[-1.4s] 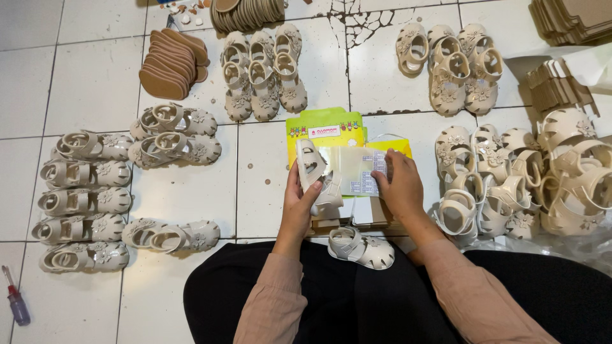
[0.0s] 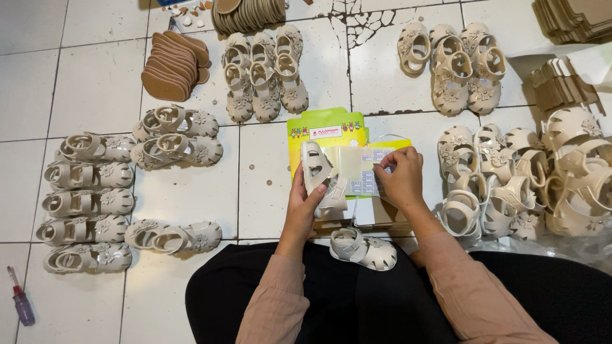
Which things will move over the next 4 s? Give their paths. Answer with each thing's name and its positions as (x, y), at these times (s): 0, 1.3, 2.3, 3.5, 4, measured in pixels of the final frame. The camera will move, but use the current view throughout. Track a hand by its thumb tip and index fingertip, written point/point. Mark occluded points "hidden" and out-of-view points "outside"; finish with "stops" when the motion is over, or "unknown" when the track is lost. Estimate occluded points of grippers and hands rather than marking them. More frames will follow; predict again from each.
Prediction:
cream flower sandal: (322, 178) (332, 186) (333, 187) (331, 191) (325, 180)
left hand: (324, 186)/(310, 158) (306, 182)/(336, 178) (308, 182)/(339, 178) (309, 178)/(333, 176) (304, 170)/(331, 165)
right hand: (375, 169)/(384, 168) (350, 192)/(341, 188) (347, 192)/(342, 187) (354, 197)/(331, 195) (351, 193)/(328, 171)

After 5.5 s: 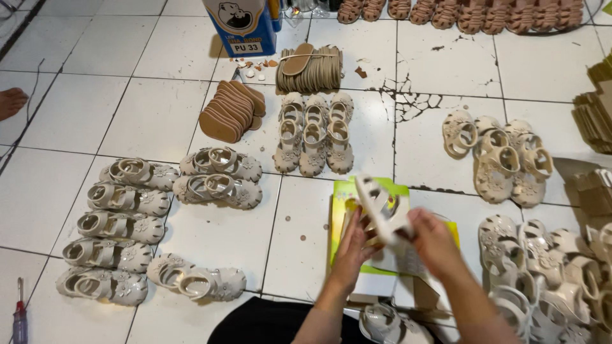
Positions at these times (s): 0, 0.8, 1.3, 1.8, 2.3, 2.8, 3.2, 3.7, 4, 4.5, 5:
cream flower sandal: (382, 212) (363, 119) stops
cream flower sandal: (394, 327) (394, 327) (394, 327) (390, 325) (403, 338) (362, 272) (359, 256) (360, 252) (354, 247) (364, 253) (366, 254)
sheet of label stickers: (398, 250) (398, 250) (391, 242) (394, 246) (397, 249) (397, 249) (395, 246) (391, 242) (388, 241) stops
left hand: (357, 230)/(358, 212) (352, 222)/(359, 216) (373, 240)/(374, 233) (371, 255)/(375, 253) (390, 322)/(387, 292) (332, 255)/(362, 252) (329, 245)/(354, 235) (322, 242)/(348, 225) (326, 246)/(338, 228) (334, 250)/(344, 223) (344, 255)/(340, 221)
right hand: (416, 215)/(407, 215) (374, 131)/(378, 122) (518, 275)/(522, 263) (412, 334)/(415, 315) (410, 335)/(400, 309) (422, 264)/(411, 253) (424, 255)/(423, 249) (393, 265)/(397, 255) (392, 263)/(394, 251) (394, 264)/(398, 259) (393, 259)/(397, 255)

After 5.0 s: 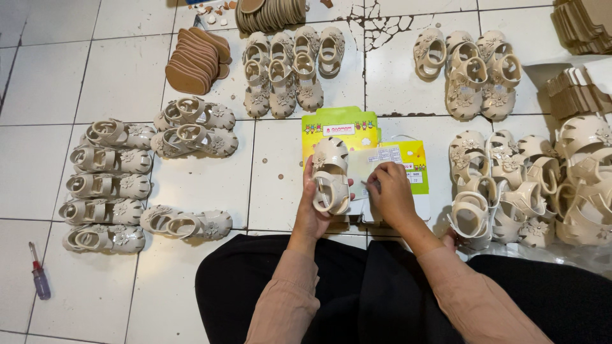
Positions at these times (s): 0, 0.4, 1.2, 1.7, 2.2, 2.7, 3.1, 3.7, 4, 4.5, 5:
cream flower sandal: (330, 176) (347, 179) (348, 180) (346, 180) (347, 177) (163, 218) (184, 239) (186, 236) (180, 236) (162, 247) (162, 247)
left hand: (311, 180)/(312, 155) (360, 213)/(323, 156) (360, 214)/(324, 156) (352, 210)/(323, 156) (357, 207)/(326, 153) (182, 217)/(148, 231) (188, 240)/(167, 252) (191, 245)/(171, 249) (183, 243)/(163, 245) (191, 212)/(168, 199) (358, 207)/(364, 192)
right hand: (368, 187)/(372, 182) (373, 186)/(363, 182) (375, 193)/(355, 182) (373, 196)/(350, 182) (358, 192)/(346, 186) (386, 176)/(388, 165) (396, 166)/(395, 163) (397, 161)/(394, 159) (398, 173)/(395, 170) (439, 174)/(436, 168) (456, 205)/(458, 199)

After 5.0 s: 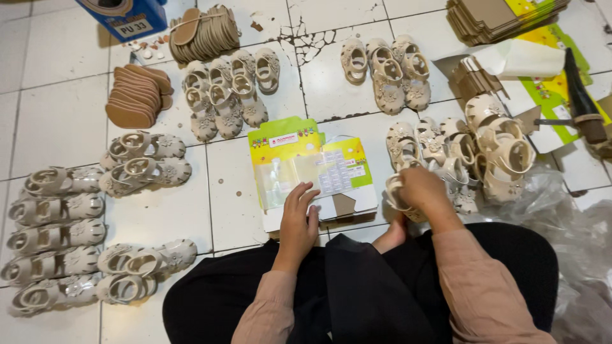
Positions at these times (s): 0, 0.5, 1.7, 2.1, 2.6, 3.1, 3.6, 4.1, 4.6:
cream flower sandal: (405, 194) (301, 191) (271, 189) (282, 188) (282, 191) (288, 191) stops
left hand: (313, 208)/(316, 193) (319, 216)/(293, 184) (267, 194)/(289, 182) (272, 193)/(300, 184) (265, 190)/(300, 182) (270, 190)/(302, 183) (275, 189)/(296, 181) (277, 192)/(301, 185) (280, 192)/(304, 186)
right hand: (402, 190)/(404, 184) (335, 218)/(323, 216) (328, 175)/(328, 162) (329, 175)/(329, 164) (330, 174)/(330, 165) (313, 179)/(310, 176) (317, 176)/(304, 171) (320, 186)/(301, 188) (318, 195)/(303, 194)

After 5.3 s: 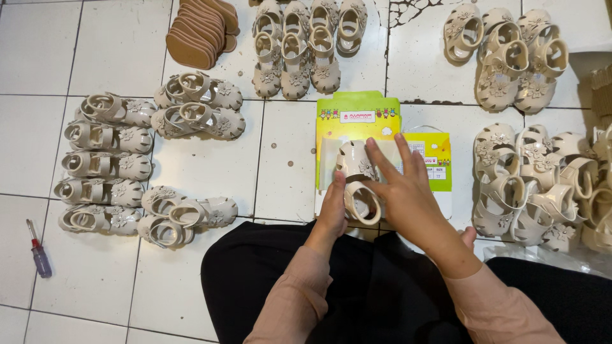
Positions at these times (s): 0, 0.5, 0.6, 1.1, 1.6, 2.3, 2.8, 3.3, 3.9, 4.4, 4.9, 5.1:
cream flower sandal: (359, 183) (332, 169) (327, 168) (336, 172) (262, 165) (247, 164) (313, 132) (408, 74) (447, 97) (456, 82) (465, 70) (466, 73)
left hand: (336, 172)/(361, 172) (305, 167)/(345, 165) (300, 169)/(337, 156) (310, 169)/(352, 159) (239, 175)/(268, 146) (266, 171)/(239, 156) (316, 142)/(304, 125) (294, 140)/(300, 129) (264, 149)/(268, 143) (256, 154)/(260, 150) (264, 148)/(269, 143) (267, 145)/(273, 139)
right hand: (383, 195)/(363, 185) (382, 193)/(374, 189) (357, 209)/(353, 204) (342, 210)/(346, 197) (350, 216)/(343, 185) (344, 222)/(337, 196) (340, 174)/(331, 150) (394, 88)/(400, 90) (440, 99)/(448, 98) (446, 86)/(452, 82) (474, 76)/(478, 66) (496, 136)/(502, 133)

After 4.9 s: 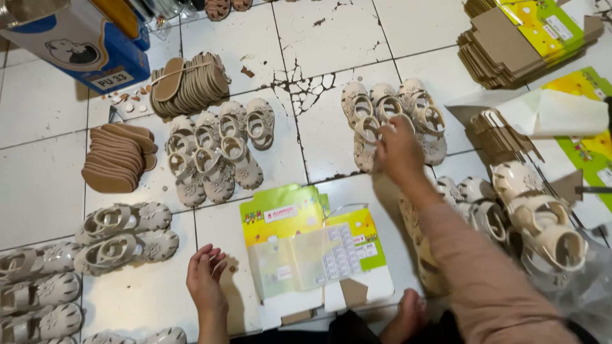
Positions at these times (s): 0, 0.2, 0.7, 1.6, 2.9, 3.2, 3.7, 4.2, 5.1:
cream flower sandal: (420, 206) (420, 206) (415, 203) (384, 192) (264, 248) (266, 251) (272, 248) stops
sheet of label stickers: (304, 260) (304, 260) (304, 260) (305, 261) (315, 249) stops
left hand: (204, 256)/(210, 247) (205, 253)/(212, 243) (242, 250)/(243, 243) (307, 272)/(302, 253) (255, 266)/(268, 239) (251, 266)/(270, 239) (258, 261)/(271, 239) (260, 264)/(276, 238) (261, 264)/(279, 239)
right hand: (378, 143)/(380, 133) (416, 190)/(422, 184) (409, 217)/(418, 211) (408, 206)/(401, 197) (342, 230)/(342, 221) stops

